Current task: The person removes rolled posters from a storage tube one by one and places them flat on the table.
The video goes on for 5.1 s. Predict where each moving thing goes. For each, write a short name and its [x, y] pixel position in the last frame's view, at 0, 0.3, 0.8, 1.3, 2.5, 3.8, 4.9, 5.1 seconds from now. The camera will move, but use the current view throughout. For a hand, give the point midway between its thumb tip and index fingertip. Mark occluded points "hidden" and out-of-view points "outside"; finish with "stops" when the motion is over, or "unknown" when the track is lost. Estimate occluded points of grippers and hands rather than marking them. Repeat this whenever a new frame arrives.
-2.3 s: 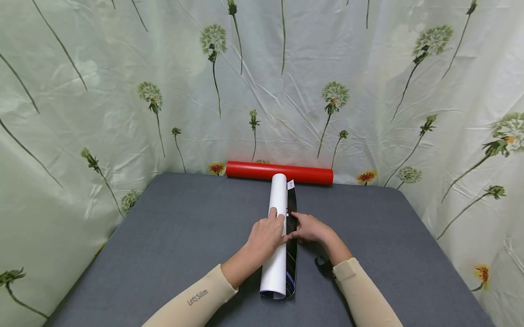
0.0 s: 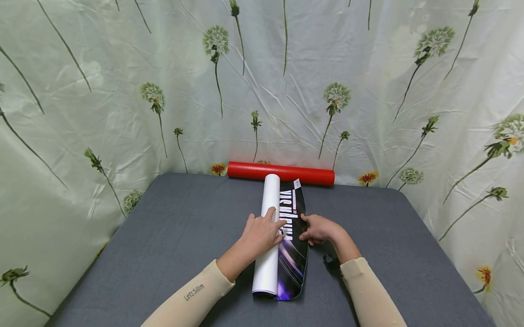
left hand: [283, 231] [279, 233] [280, 235] [279, 233] [275, 233] [274, 232] [267, 230] [269, 230]
right hand: [298, 228] [299, 228] [301, 228] [303, 228] [308, 228] [315, 228] stops

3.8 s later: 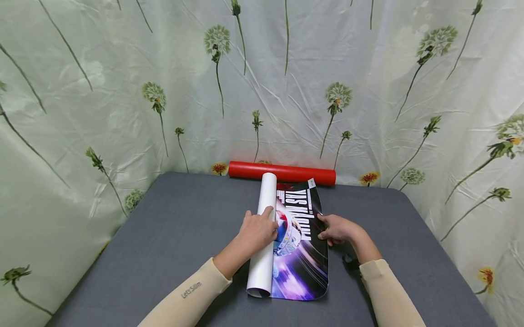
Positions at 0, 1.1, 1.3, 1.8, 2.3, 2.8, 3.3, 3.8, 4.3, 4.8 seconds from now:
left hand: [275, 232] [268, 230] [270, 230] [268, 229] [264, 228] [262, 228] stops
right hand: [316, 228] [318, 228] [318, 228] [321, 228] [323, 229] [324, 229] [326, 230] [327, 229] stops

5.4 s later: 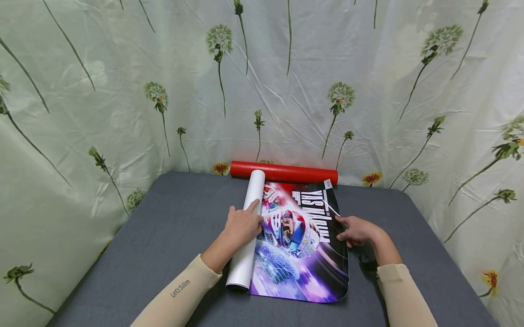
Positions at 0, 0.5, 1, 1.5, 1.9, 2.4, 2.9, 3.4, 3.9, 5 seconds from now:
right hand: [335, 230] [336, 230] [337, 230] [339, 230] [340, 231] [342, 231] [345, 230] [347, 230] [351, 230] [356, 230]

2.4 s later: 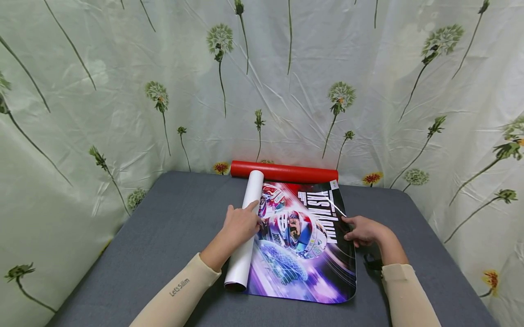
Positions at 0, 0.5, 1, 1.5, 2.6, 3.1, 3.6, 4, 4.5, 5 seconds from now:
left hand: [257, 227] [256, 228] [255, 228] [256, 227] [255, 226] [253, 229] [247, 225] [242, 222] [235, 221] [233, 218]
right hand: [343, 231] [345, 230] [348, 230] [351, 230] [356, 230] [357, 230] [357, 231] [359, 232] [362, 233] [367, 234]

